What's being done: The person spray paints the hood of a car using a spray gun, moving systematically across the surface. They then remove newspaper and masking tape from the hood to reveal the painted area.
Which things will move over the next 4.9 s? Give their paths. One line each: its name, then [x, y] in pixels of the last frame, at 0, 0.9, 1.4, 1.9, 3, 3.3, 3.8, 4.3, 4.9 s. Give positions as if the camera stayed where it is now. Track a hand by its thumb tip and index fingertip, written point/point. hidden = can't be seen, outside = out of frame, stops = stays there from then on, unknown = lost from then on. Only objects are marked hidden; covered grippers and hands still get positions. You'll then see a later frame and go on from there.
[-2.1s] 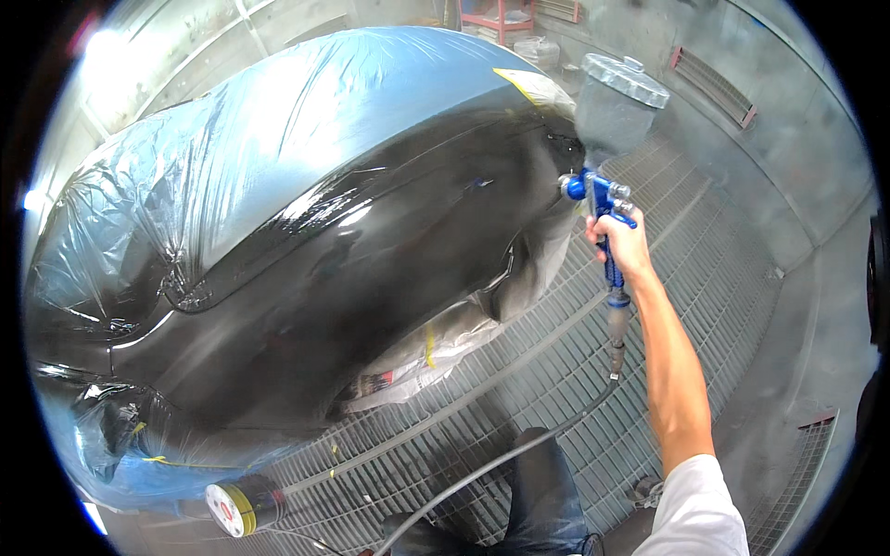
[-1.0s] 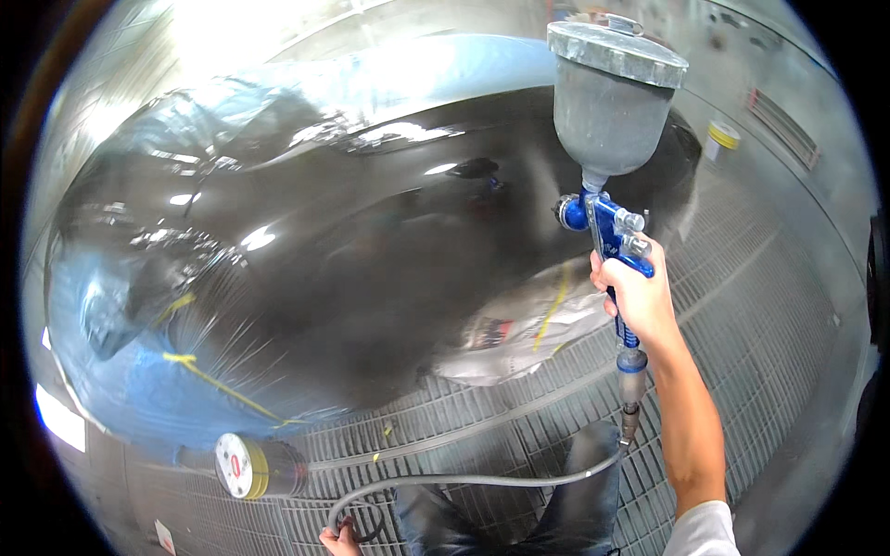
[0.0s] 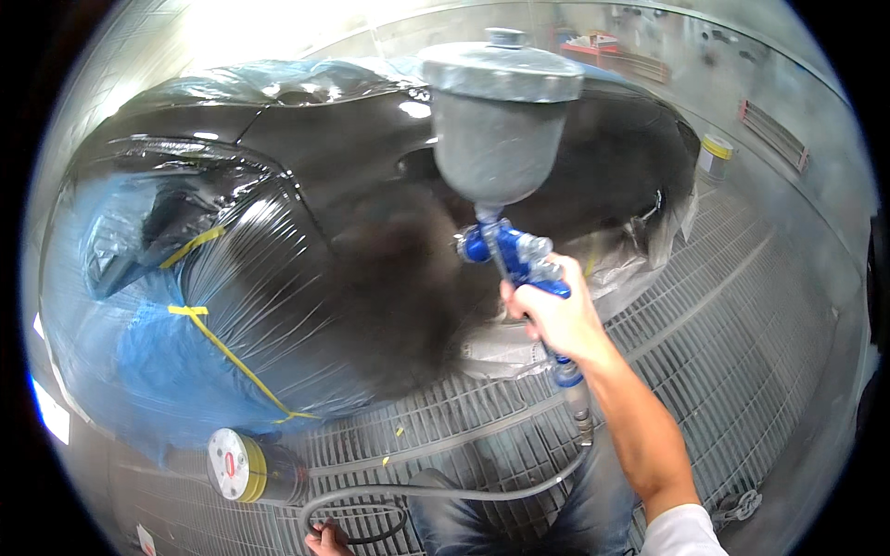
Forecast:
blue spray gun with grey cup: [496, 234] [714, 212] [653, 244] [517, 293] [490, 356] [463, 371] [462, 401] [480, 409] [466, 426]
grey air hose: [438, 492] [517, 411] [493, 455] [409, 489] [392, 514] [393, 527] [393, 533] [404, 540] [398, 552]
left hand: [323, 519]/[322, 534] [392, 501]/[390, 503] [368, 500]/[369, 511] [311, 516]/[309, 527] [298, 536]/[296, 543] [298, 544]/[294, 543] [310, 543]/[312, 553] outside outside
right hand: [517, 294]/[509, 287] [701, 235]/[699, 237] [648, 289]/[647, 284] [515, 353]/[512, 307] [477, 401]/[476, 382] [453, 413]/[449, 406] [454, 436]/[450, 427] [467, 438]/[466, 429] [457, 452]/[454, 445]

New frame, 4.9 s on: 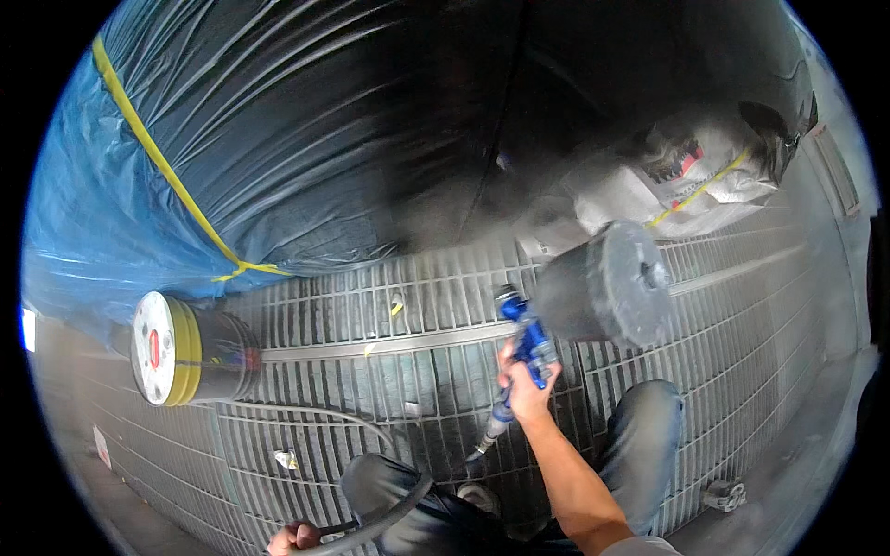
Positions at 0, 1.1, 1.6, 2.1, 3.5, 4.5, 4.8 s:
blue spray gun with grey cup: [534, 322] [533, 299] [582, 284] [673, 256] [823, 226] hidden hidden
grey air hose: [394, 516] [372, 490] [398, 473] [420, 483] [555, 327] outside hidden
left hand: [293, 529]/[303, 548] [271, 523]/[279, 536] [269, 505]/[269, 502] [291, 512]/[301, 530] [382, 487]/[388, 495] unknown
right hand: [509, 362]/[509, 351] [514, 323]/[512, 310] [573, 324]/[566, 305] [660, 308]/[645, 287] [812, 240]/[810, 226] unknown

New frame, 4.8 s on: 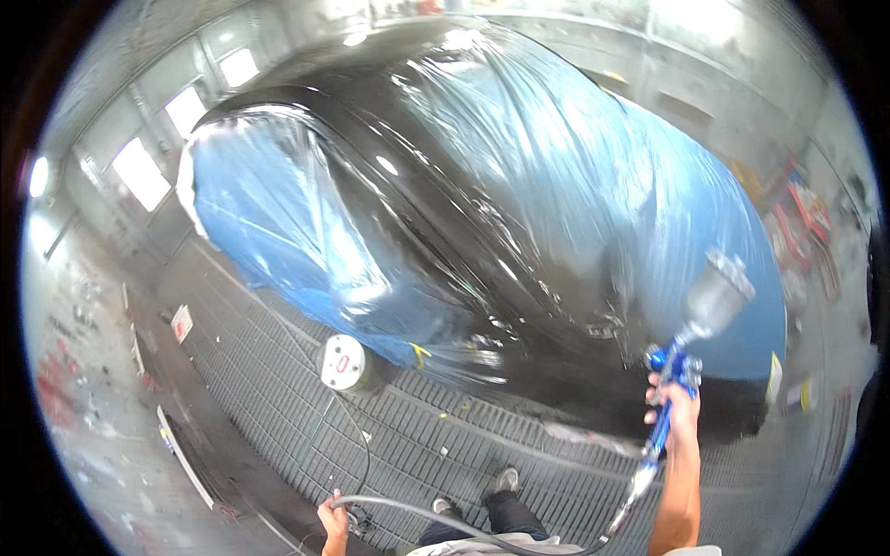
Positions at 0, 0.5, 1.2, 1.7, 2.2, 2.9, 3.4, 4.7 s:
blue spray gun with grey cup: [679, 354] [625, 374] [300, 342] [241, 267] [212, 251] [170, 237] [169, 307] [198, 366]
grey air hose: [452, 523] [386, 502] [259, 359] [266, 456] [270, 431] [268, 367] [223, 413] hidden
left hand: [335, 491]/[343, 508] [302, 495]/[318, 510] [196, 457]/[202, 463] [165, 427]/[172, 442] [186, 382]/[187, 390] [193, 365]/[190, 369] [176, 317]/[176, 319] [204, 366]/[205, 372]
right hand: [663, 388]/[662, 370] [592, 406]/[599, 379] [278, 375]/[285, 351] [233, 298]/[237, 285] [206, 270]/[218, 258] [170, 251]/[171, 241] [165, 315]/[168, 303] [186, 310]/[190, 310]

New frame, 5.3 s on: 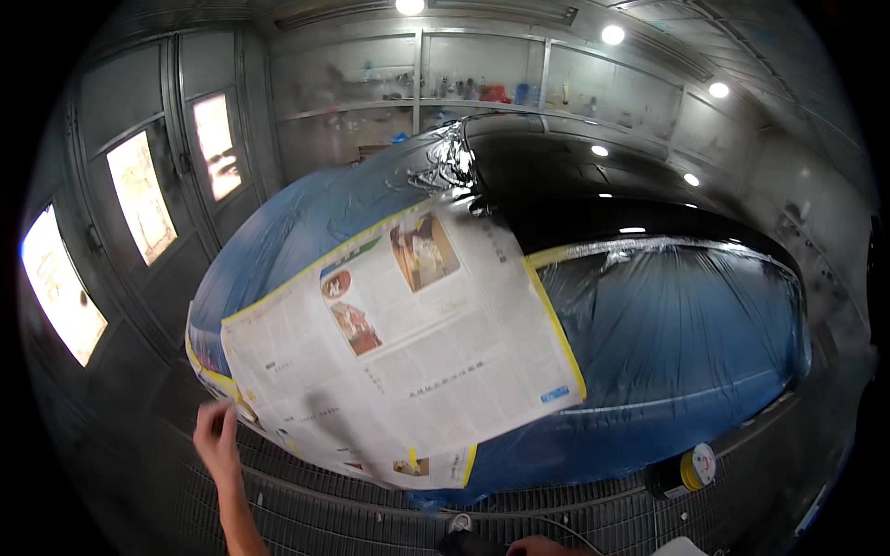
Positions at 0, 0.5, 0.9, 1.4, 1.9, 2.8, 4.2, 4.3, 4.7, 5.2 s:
large newspaper sheet with yellow tape: [403, 341] [403, 341] [403, 341] [378, 353] [344, 328] [334, 324] [359, 336] stops
left hand: [230, 417]/[229, 416] [417, 194]/[415, 190] [468, 194]/[470, 188] [541, 411]/[539, 384] [468, 352]/[465, 350] [457, 371]/[457, 364] [459, 378]/[454, 370] [458, 378]/[454, 370] [415, 372]/[412, 366] [385, 365]/[381, 359]
right hand: outside/[507, 555] [529, 516]/[530, 519] [587, 458]/[584, 461] [541, 402]/[544, 405] [549, 369]/[557, 357] [541, 330]/[546, 325] [544, 319]/[552, 304] [544, 319]/[551, 307] [534, 322]/[537, 321] [543, 323]/[544, 327]

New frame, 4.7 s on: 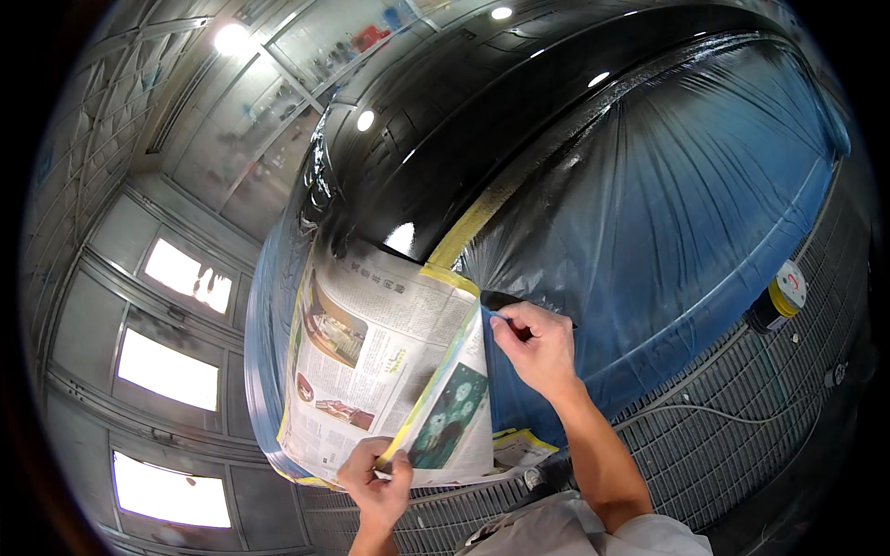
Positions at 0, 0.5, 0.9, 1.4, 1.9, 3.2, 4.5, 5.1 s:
large newspaper sheet with yellow tape: [387, 364] [378, 367] [371, 363] [359, 376] [323, 400] [363, 441] [331, 505] [332, 492]
left hand: [397, 456]/[391, 452] [367, 465]/[360, 463] [350, 475]/[345, 473] [310, 494]/[309, 493] [223, 481]/[225, 483] [308, 535]/[311, 535] outside outside
right hand: [500, 320]/[504, 316] [516, 307]/[520, 311] [519, 304]/[523, 311] [525, 303]/[528, 313] [529, 298]/[539, 306] [535, 322]/[546, 305] [479, 471]/[480, 457] [456, 528]/[459, 524]

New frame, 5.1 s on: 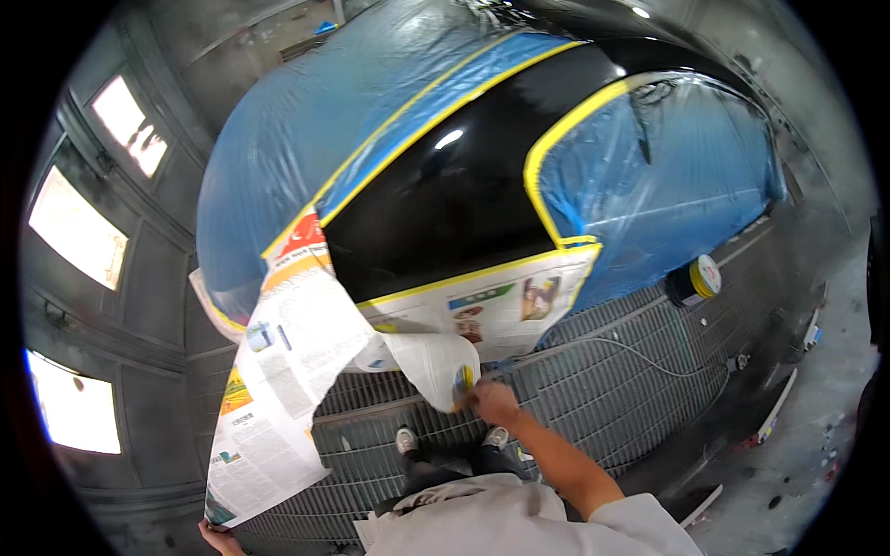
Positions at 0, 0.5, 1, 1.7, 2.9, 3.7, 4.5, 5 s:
large newspaper sheet with yellow tape: [289, 368] [281, 392] [290, 446] [311, 473] [232, 448] [289, 432] stops
long newspaper strip with yellow tape: [487, 306] [487, 306] [487, 306] [487, 306] [487, 306] [487, 306] [428, 333] [423, 338]
left hand: [198, 519]/[205, 517] outside outside/[191, 554] [274, 494]/[269, 484] [178, 450]/[181, 450] [354, 383]/[350, 379] [528, 321]/[524, 314] [542, 303]/[538, 298]
right hand: [470, 403]/[471, 399] [359, 508]/[355, 504] [283, 501]/[288, 495] [296, 488]/[293, 482] [435, 426]/[440, 421] [556, 354]/[552, 355] [595, 257]/[598, 251] [588, 293]/[592, 286]

